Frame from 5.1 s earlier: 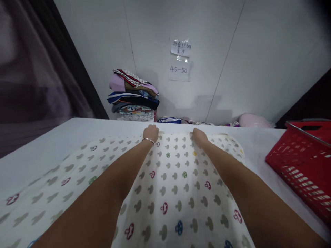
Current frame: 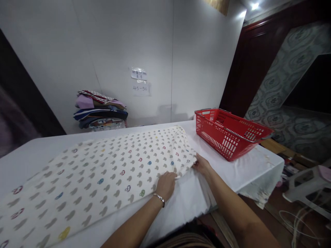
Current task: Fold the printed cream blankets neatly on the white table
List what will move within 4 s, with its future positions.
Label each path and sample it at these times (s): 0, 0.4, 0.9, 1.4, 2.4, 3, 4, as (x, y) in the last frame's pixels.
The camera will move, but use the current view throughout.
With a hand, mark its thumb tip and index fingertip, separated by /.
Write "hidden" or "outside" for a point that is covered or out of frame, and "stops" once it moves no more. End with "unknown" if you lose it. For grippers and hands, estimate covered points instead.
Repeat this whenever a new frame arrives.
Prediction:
cream mushroom-print blanket: (104, 174) (104, 173) (104, 170) (105, 171) (107, 172) (107, 171) (116, 174)
left hand: (172, 180)/(177, 177) (177, 183)/(182, 181) (178, 186)/(182, 180) (178, 186)/(182, 180) (179, 185)/(181, 187) (174, 180)/(176, 181) (158, 170)/(160, 164)
right hand: (194, 154)/(194, 155) (201, 158)/(200, 154) (203, 158)/(204, 159) (204, 156)/(205, 157) (214, 161)/(215, 161) (214, 165)/(213, 162) (186, 136)/(186, 136)

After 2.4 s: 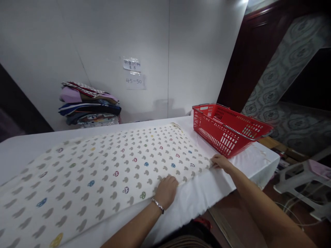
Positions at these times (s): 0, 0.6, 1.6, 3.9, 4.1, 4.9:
cream mushroom-print blanket: (98, 172) (99, 170) (111, 168) (114, 163) stops
left hand: (175, 185)/(178, 187) (170, 180)/(172, 181) (153, 169)/(155, 163) unknown
right hand: (211, 159)/(213, 159) (212, 163)/(211, 160) (183, 132)/(183, 132) (174, 124)/(174, 121) (173, 125)/(173, 123) (175, 124)/(176, 124)

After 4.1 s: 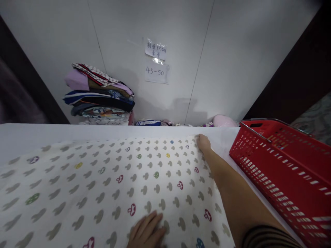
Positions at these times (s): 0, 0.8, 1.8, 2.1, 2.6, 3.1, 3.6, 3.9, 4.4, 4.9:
cream mushroom-print blanket: (109, 186) (108, 187) (105, 197) (105, 197) (99, 209) (95, 213) (96, 211) (96, 212) (99, 206) (104, 201)
left hand: (160, 241)/(163, 229) (155, 246)/(155, 230) (166, 227)/(168, 201) outside/(173, 217) outside/(174, 224) outside/(173, 225) outside/(173, 227) unknown
right hand: (198, 139)/(198, 136) (202, 138)/(201, 137) (195, 167)/(194, 157) (203, 170)/(205, 160) (226, 176)/(226, 168) (230, 181)/(232, 181) (223, 169)/(226, 173) (222, 167)/(224, 167) (217, 160)/(219, 162) (214, 155)/(217, 157)

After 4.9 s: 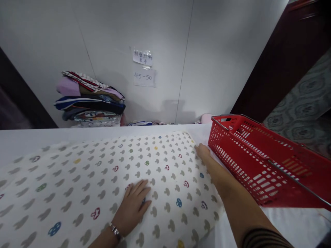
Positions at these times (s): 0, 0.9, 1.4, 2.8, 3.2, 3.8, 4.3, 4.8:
cream mushroom-print blanket: (102, 186) (106, 180) (106, 183) (106, 183) (105, 179) stops
left hand: (149, 200)/(151, 190) (148, 199)/(152, 187) (136, 181)/(135, 169) (134, 182)/(133, 169) stops
right hand: (196, 147)/(198, 148) (193, 139)/(194, 141) (173, 152)/(175, 145) (164, 137)/(167, 134) (178, 133)/(176, 131) stops

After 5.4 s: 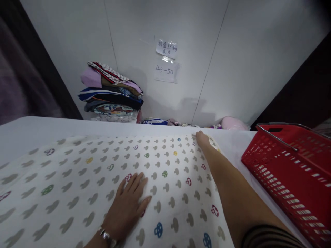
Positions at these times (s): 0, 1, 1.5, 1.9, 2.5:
left hand: (149, 199)/(148, 179) (151, 179)/(150, 164) stops
right hand: (199, 136)/(197, 136) (199, 137)/(198, 131) (196, 141)/(198, 138) (198, 142)/(200, 138) (202, 158)/(205, 151)

